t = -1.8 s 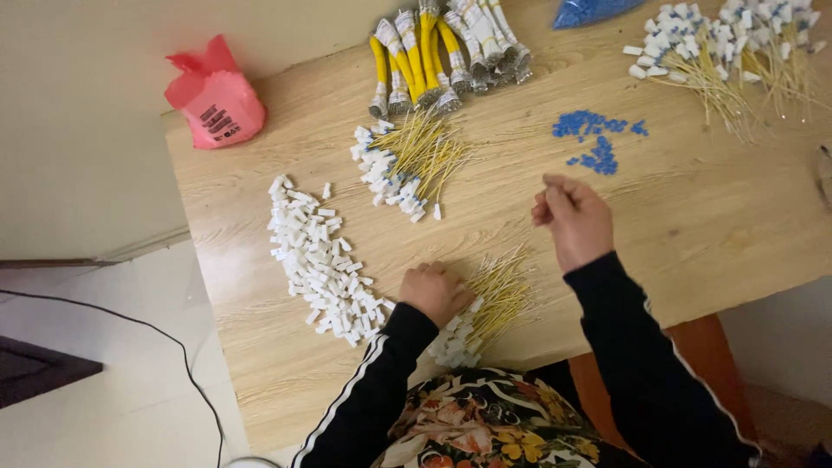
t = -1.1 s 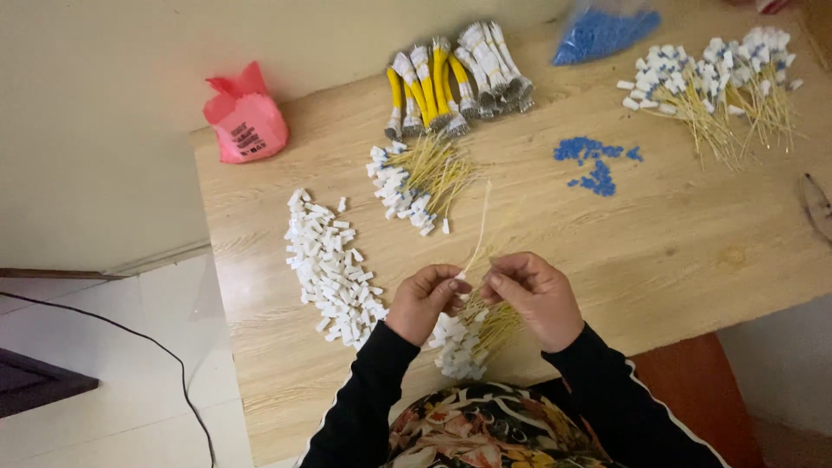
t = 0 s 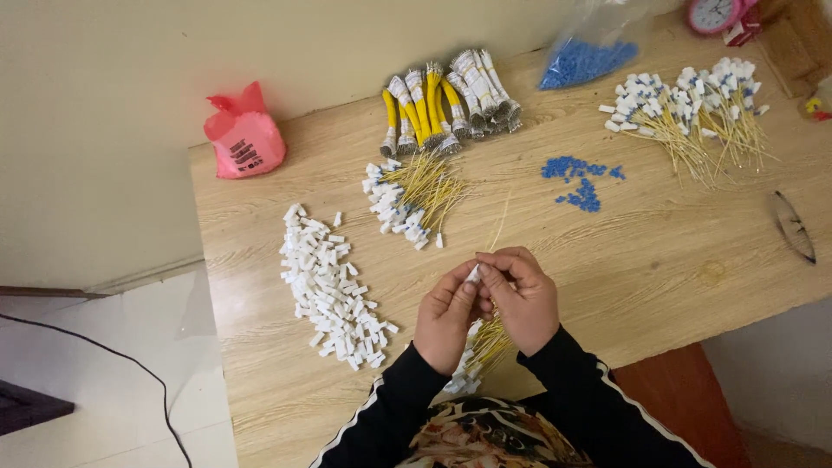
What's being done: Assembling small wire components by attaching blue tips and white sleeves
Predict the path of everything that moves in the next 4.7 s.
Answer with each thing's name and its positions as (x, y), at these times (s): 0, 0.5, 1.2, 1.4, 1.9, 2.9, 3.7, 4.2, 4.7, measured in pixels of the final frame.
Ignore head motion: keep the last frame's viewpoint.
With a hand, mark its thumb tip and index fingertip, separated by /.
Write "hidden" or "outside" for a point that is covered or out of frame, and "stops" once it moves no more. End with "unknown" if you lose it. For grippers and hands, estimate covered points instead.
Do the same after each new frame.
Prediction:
yellow wire with white connector: (495, 242) (464, 266) (442, 230) hidden hidden hidden hidden hidden hidden
yellow wire with white connector: hidden hidden hidden hidden hidden (465, 281) (469, 273) (467, 257) (460, 248)
small blue tip: hidden hidden hidden hidden hidden (472, 273) (472, 266) (469, 252) (462, 246)
left hand: (470, 283)/(480, 262) (455, 273)/(465, 257) (434, 241)/(439, 227) (420, 242)/(411, 218) (458, 320)/(452, 304) (481, 294)/(471, 270) (463, 282)/(466, 264) (461, 268)/(462, 252) (456, 257)/(457, 242)
right hand: (487, 267)/(481, 259) (483, 259)/(467, 250) (498, 221)/(502, 214) (550, 208)/(555, 200) (540, 201)/(547, 203) (472, 275)/(473, 269) (486, 264)/(474, 259) (481, 245)/(469, 246) (468, 245)/(460, 240)

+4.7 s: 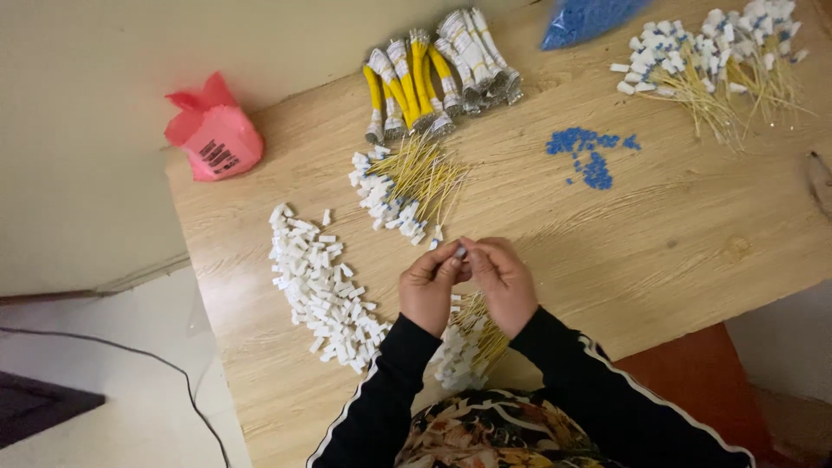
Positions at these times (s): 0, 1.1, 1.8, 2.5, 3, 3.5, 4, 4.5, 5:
yellow wire with white connector: hidden hidden hidden (506, 248) (516, 264) (480, 279) (475, 280) (442, 227) hidden
left hand: (456, 259)/(457, 243) (453, 301)/(450, 287) (451, 300)/(454, 290) (451, 278)/(451, 262) (462, 286)/(462, 272) (472, 295)/(466, 284) (471, 285)/(466, 278) (442, 244)/(439, 238) (416, 264)/(412, 252)
right hand: (468, 254)/(459, 247) (568, 175)/(571, 178) (501, 275)/(494, 268) (485, 290)/(481, 274) (479, 304)/(484, 294) (474, 279)/(480, 273) (493, 275)/(473, 275) (485, 224)/(488, 212) (572, 158)/(581, 157)

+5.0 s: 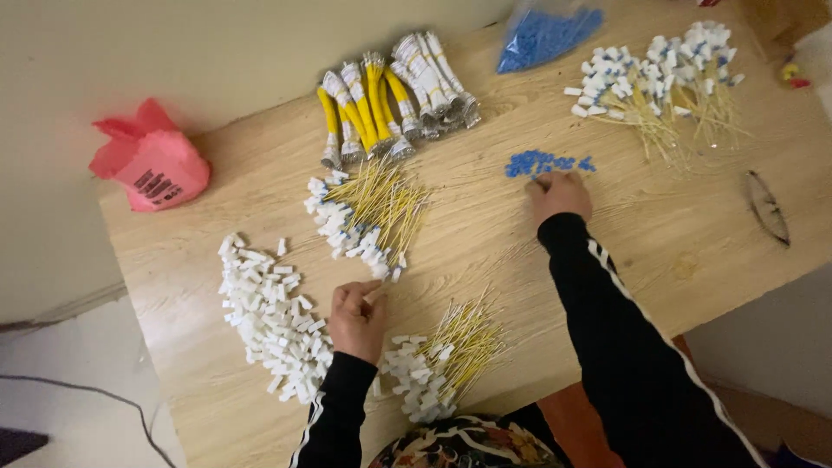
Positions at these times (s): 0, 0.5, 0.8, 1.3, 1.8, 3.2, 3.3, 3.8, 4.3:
yellow wire with white connector: hidden hidden hidden hidden hidden (374, 306) (378, 305) (397, 282) (407, 281)
small blue tip: hidden (482, 223) (417, 254) (417, 254) hidden hidden hidden (438, 286) (434, 299)
left hand: (381, 298)/(376, 286) (412, 342)/(411, 325) (441, 357)/(440, 343) (452, 355)/(443, 341) (452, 358)/(444, 345) (344, 334)/(353, 319) (349, 335)/(358, 320) (361, 331)/(371, 317) (378, 329)/(382, 312)
right hand: (534, 186)/(542, 185) (498, 216)/(502, 220) (491, 267)/(495, 262) (423, 266)/(425, 257) (419, 254)/(425, 254) (449, 272)/(453, 264) (448, 269)/(452, 261) (443, 287)/(429, 284) (437, 296)/(424, 293)

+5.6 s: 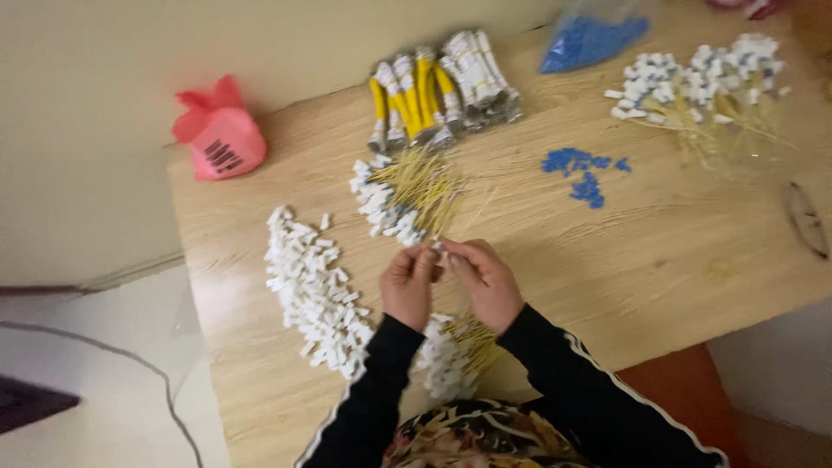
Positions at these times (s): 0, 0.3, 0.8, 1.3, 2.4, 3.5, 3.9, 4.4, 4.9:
yellow wire with white connector: hidden hidden hidden hidden (492, 230) (474, 213) (486, 225) (477, 224) (471, 240)
small blue tip: hidden hidden hidden hidden hidden (479, 253) (472, 256) (465, 254) (460, 253)
left hand: (430, 249)/(433, 247) (401, 225)/(389, 213) (441, 318)/(442, 302) (444, 320)/(441, 314) (459, 252)/(459, 241) (452, 264)/(453, 253) (464, 271)/(459, 258) stops
right hand: (456, 254)/(448, 241) (567, 198)/(571, 190) (573, 168)/(580, 172) (513, 388)/(503, 381) (537, 266)/(537, 252) (483, 254)/(471, 248) (478, 259)/(474, 249) (476, 255)/(472, 248) (472, 265)/(461, 251)

